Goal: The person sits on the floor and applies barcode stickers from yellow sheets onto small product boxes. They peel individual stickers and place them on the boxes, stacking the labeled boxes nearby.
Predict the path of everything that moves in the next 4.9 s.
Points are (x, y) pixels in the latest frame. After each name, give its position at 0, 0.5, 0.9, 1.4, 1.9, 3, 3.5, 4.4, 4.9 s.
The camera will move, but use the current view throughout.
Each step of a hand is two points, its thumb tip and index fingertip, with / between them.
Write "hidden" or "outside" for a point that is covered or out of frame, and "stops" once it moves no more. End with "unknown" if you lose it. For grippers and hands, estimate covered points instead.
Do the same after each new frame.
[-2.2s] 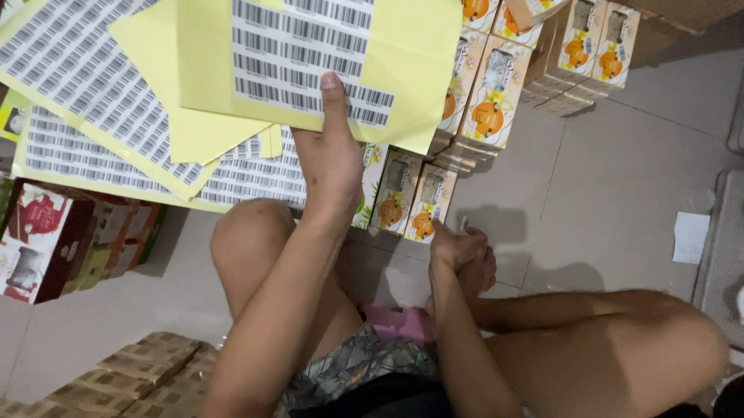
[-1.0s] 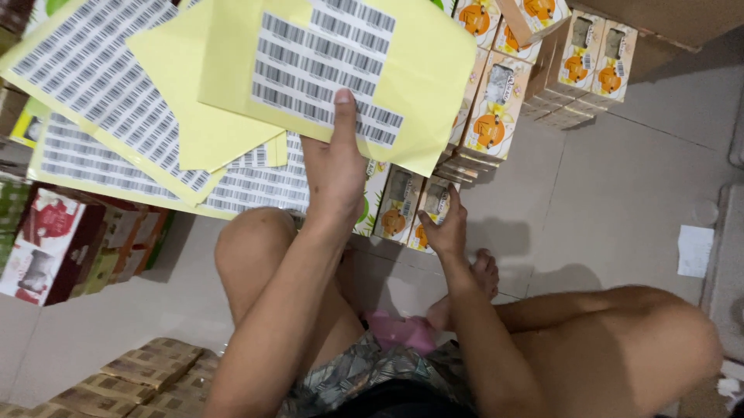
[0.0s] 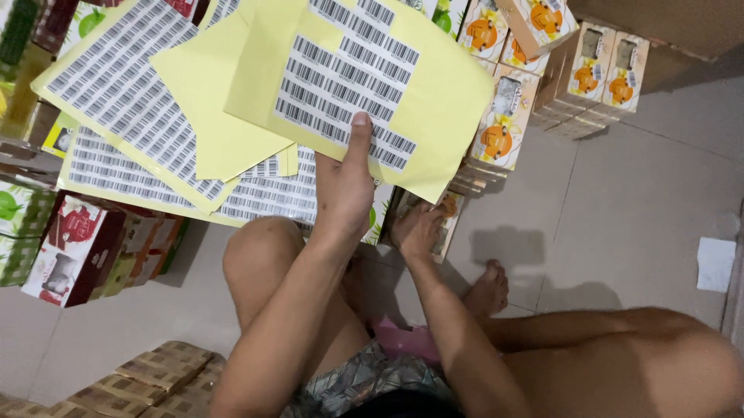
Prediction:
yellow barcode sticker sheet: (355, 91) (351, 90) (353, 82) (362, 91) (361, 110) (310, 170) (324, 194) (364, 129) (385, 97)
orange-print product box: (409, 212) (407, 214) (409, 213) (423, 220) (697, 113) (640, 36) (605, 42) stops
orange-print product box: hidden hidden hidden hidden (660, 134) (613, 46) (649, 56) stops
left hand: (370, 102)/(343, 111) (361, 107)/(337, 116) (365, 107)/(340, 114) (374, 113)/(350, 116) (373, 143)/(350, 129) (489, 244)/(505, 216) (497, 246)/(505, 231) (377, 157)/(357, 149) (376, 110)/(364, 107)
right hand: (397, 218)/(431, 205) (407, 223)/(423, 210) (402, 222)/(433, 191) (405, 237)/(437, 186) (658, 142)/(696, 80) (603, 44)/(654, 25) (570, 69)/(612, 45) (590, 44)/(608, 49) (452, 273)/(450, 274)

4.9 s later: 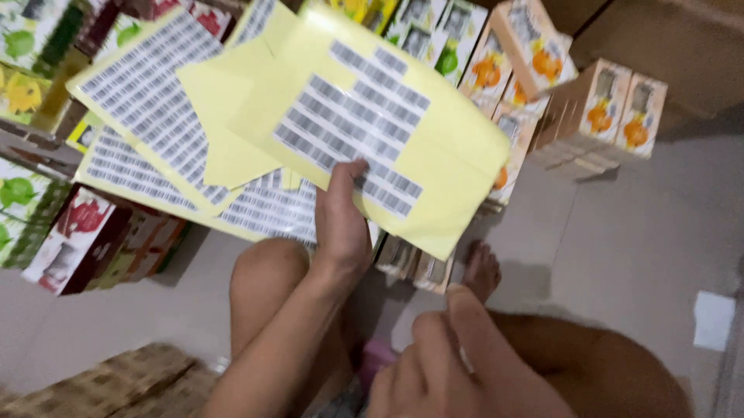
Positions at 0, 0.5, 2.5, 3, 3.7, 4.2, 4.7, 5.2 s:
yellow barcode sticker sheet: (366, 130) (380, 106) (336, 103) (393, 106) (407, 122) (307, 94) (330, 97) (353, 91)
orange-print product box: (434, 267) (434, 267) (434, 267) (434, 267) (434, 267) (434, 267) (423, 252) (399, 242)
orange-print product box: (398, 258) (398, 258) (398, 258) (398, 258) (398, 258) (398, 258) (398, 258) (460, 240)
barcode sticker: (392, 201) (392, 201) (392, 201) (435, 182) (445, 194) hidden hidden hidden
left hand: (353, 143)/(347, 137) (399, 155)/(385, 137) (350, 146)/(365, 154) (423, 170)/(426, 169) (422, 177)/(420, 172) (336, 144)/(347, 165) (349, 147)/(364, 166) (364, 154)/(374, 155)

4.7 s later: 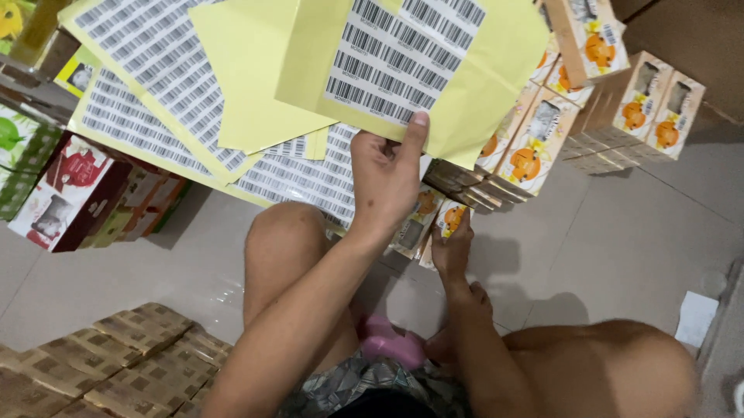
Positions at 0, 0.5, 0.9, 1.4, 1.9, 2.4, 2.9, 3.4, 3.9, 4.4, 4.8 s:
yellow barcode sticker sheet: (405, 58) (423, 53) (411, 44) (435, 63) (416, 67) (453, 64) (485, 62) (444, 81) (488, 76) (506, 144) (506, 160)
orange-print product box: (446, 232) (422, 220) (426, 221) (692, 183) (714, 88) (729, 80) (660, 75) (659, 83) stops
orange-print product box: (414, 226) (497, 215) (570, 206) (672, 192) (685, 88) (690, 84) (697, 102) stops
left hand: (418, 117)/(429, 139) (425, 126)/(432, 128) (422, 123)/(418, 114) (450, 135)/(448, 128) (434, 130)/(424, 130) (469, 129)/(459, 144) (495, 135)/(485, 137) (456, 144)/(445, 142) (484, 146)/(483, 144) (480, 159)/(487, 152) (515, 185)/(536, 182)
right hand: (435, 230)/(470, 211) (402, 227)/(447, 209) (407, 244)/(446, 201) (671, 200)/(680, 157) (660, 102)/(726, 85) (684, 81)/outside (630, 67)/(677, 50) (620, 77)/(664, 68) (650, 60)/(640, 25) (614, 177)/(646, 156) (538, 179)/(562, 153)

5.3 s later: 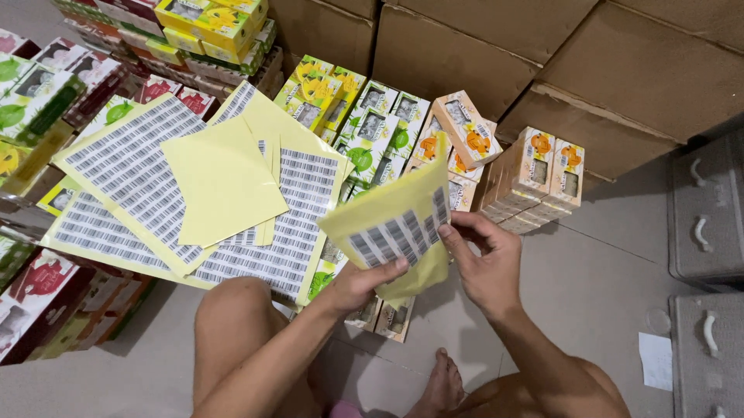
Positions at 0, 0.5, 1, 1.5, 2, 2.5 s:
yellow barcode sticker sheet: (393, 226) (386, 214) (378, 196) (383, 216) (368, 186) (265, 170)
barcode sticker: (441, 206) (441, 215) (441, 225) (428, 236) (416, 246) hidden
left hand: (405, 255)/(424, 233) (389, 232)/(408, 229) (377, 228)/(379, 218) (395, 225)/(391, 211) (359, 205)/(359, 205) (251, 184)/(279, 174)
right hand: (440, 227)/(442, 214) (436, 229)/(442, 215) (440, 237)/(452, 227) (426, 229)/(465, 193) (429, 251)/(466, 234) (420, 297)/(397, 290)

